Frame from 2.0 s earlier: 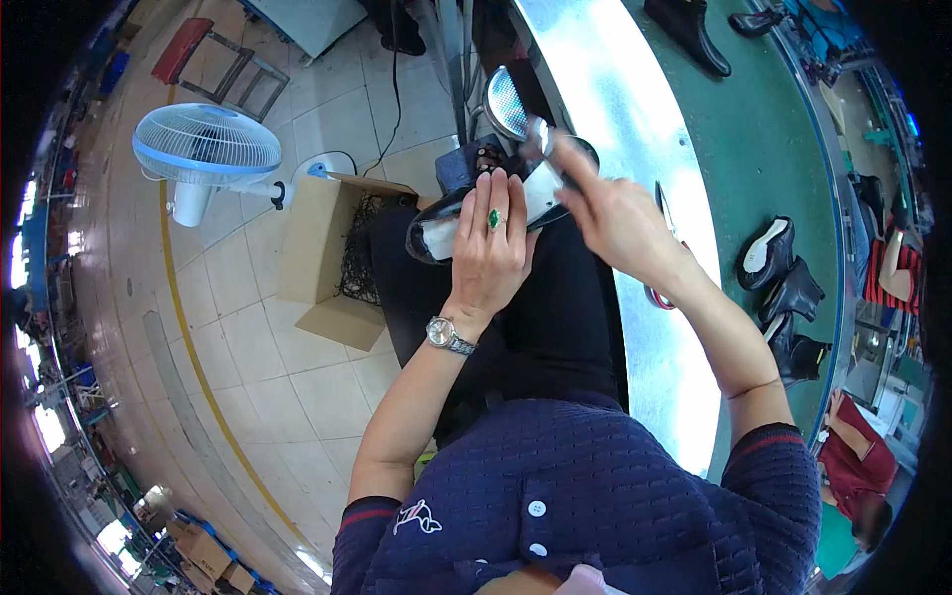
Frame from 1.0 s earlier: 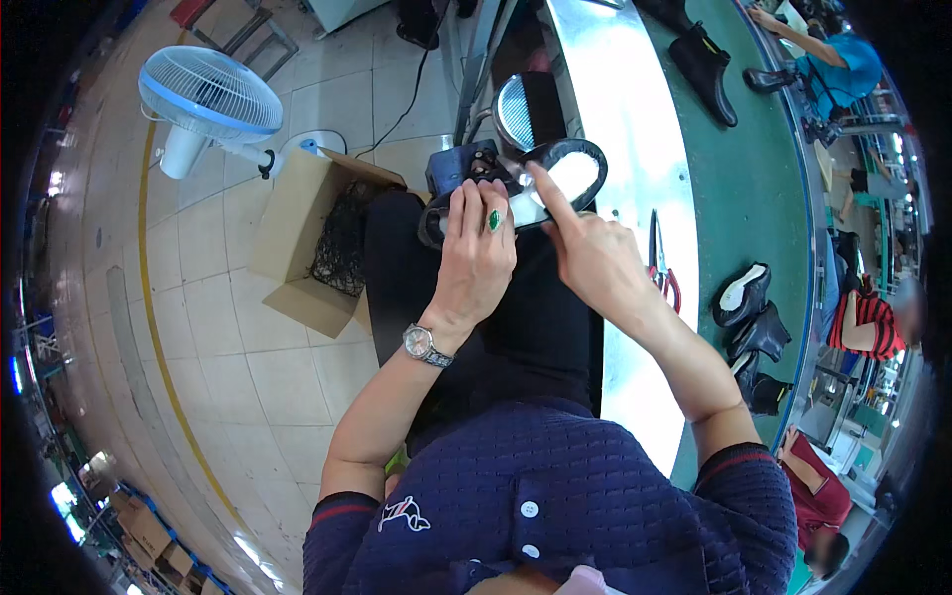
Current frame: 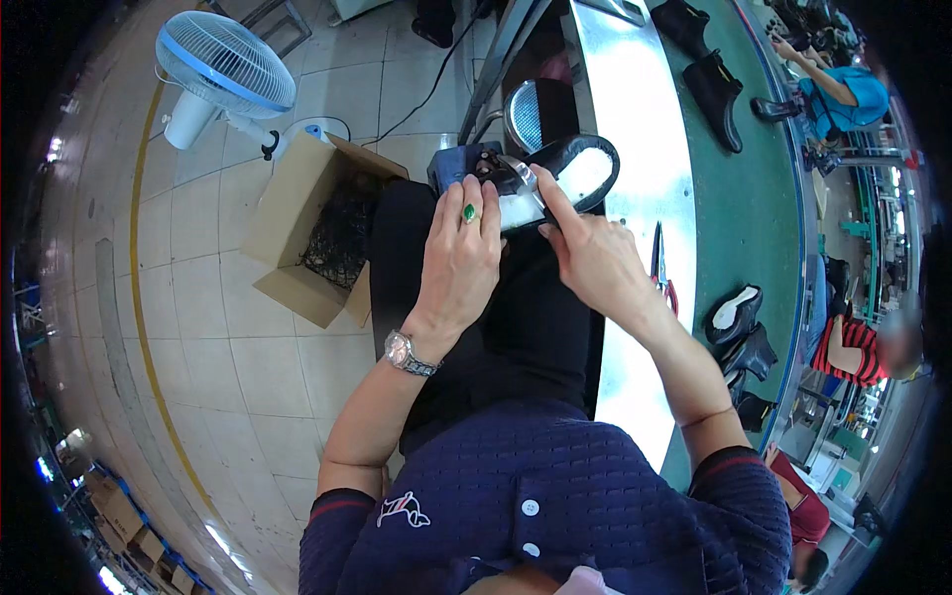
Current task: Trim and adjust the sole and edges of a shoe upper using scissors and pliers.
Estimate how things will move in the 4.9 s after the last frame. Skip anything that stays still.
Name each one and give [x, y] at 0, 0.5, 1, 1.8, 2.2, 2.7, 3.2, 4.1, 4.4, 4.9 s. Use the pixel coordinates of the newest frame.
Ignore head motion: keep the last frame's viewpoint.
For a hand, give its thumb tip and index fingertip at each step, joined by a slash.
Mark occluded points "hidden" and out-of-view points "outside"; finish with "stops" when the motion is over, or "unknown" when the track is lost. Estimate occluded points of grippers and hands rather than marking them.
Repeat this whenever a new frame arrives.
black ankle boot with white insole: [524, 193] [529, 196] [512, 256] [474, 271] [477, 272] [464, 282] [469, 280] stops
metal lasting pliers: [533, 190] [525, 183] [566, 220] [488, 311] [505, 315] [458, 234] [470, 278] [453, 343] [455, 366] [453, 307]
left hand: [492, 239]/[489, 184] [493, 242]/[484, 179] [503, 302]/[450, 222] [450, 311]/[441, 288] [458, 257]/[458, 226] [461, 266]/[455, 231] [458, 300]/[452, 247] [480, 359]/[446, 269] [486, 375]/[444, 270] [470, 354]/[444, 281]
right hand: [552, 228]/[546, 162] [534, 233]/[535, 164] [583, 259]/[575, 211] [527, 336]/[473, 285] [533, 341]/[488, 286] [496, 255]/[430, 204] [501, 297]/[447, 247] [509, 345]/[429, 330] [514, 365]/[432, 350] [501, 329]/[437, 288]

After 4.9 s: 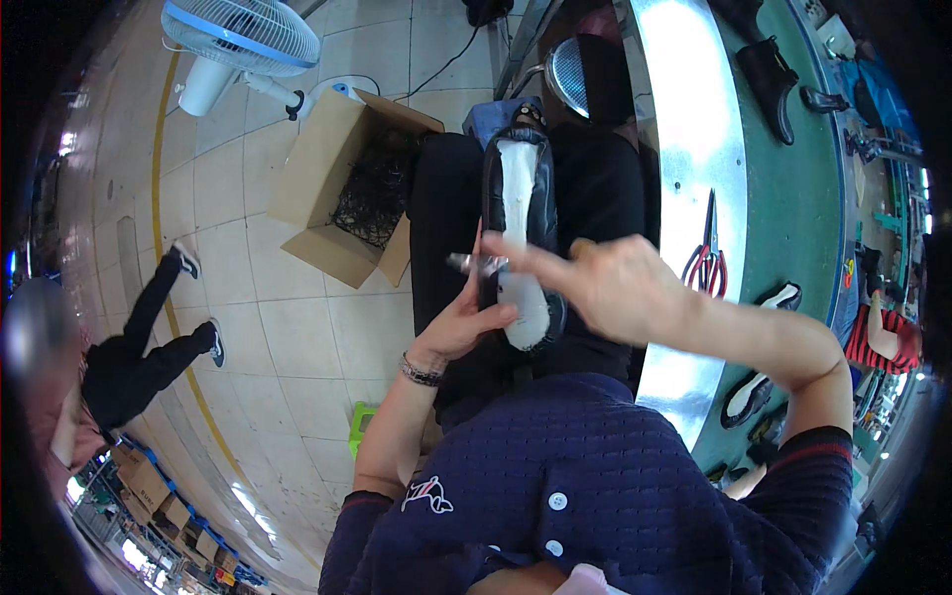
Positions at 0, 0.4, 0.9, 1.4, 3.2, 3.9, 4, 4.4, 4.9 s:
black ankle boot with white insole: [521, 238] [534, 244] [570, 275] [567, 290] [805, 243] [787, 256] stops
metal lasting pliers: [503, 268] [637, 229] [623, 342] [605, 340] [707, 236] stops
black ankle boot with white insole: [769, 86] [769, 86] [769, 86] [769, 86] [769, 86] [799, 107] [804, 114] [896, 214] [651, 219]
left hand: [517, 319]/[488, 239] [543, 246]/[516, 199] [553, 343]/[535, 205] [564, 262]/[540, 224] [481, 226]/[507, 211] [494, 218]/[513, 204] [498, 222]/[517, 206] [588, 264]/[585, 181] [588, 301]/[563, 172]
right hand: [555, 293]/[489, 247] [640, 247]/[628, 216] [616, 321]/[598, 355] [586, 338]/[608, 369] [763, 223]/[782, 227] [745, 68]/[755, 78] [761, 86]/[767, 97] [838, 149]/[827, 165] [654, 146]/[634, 148]

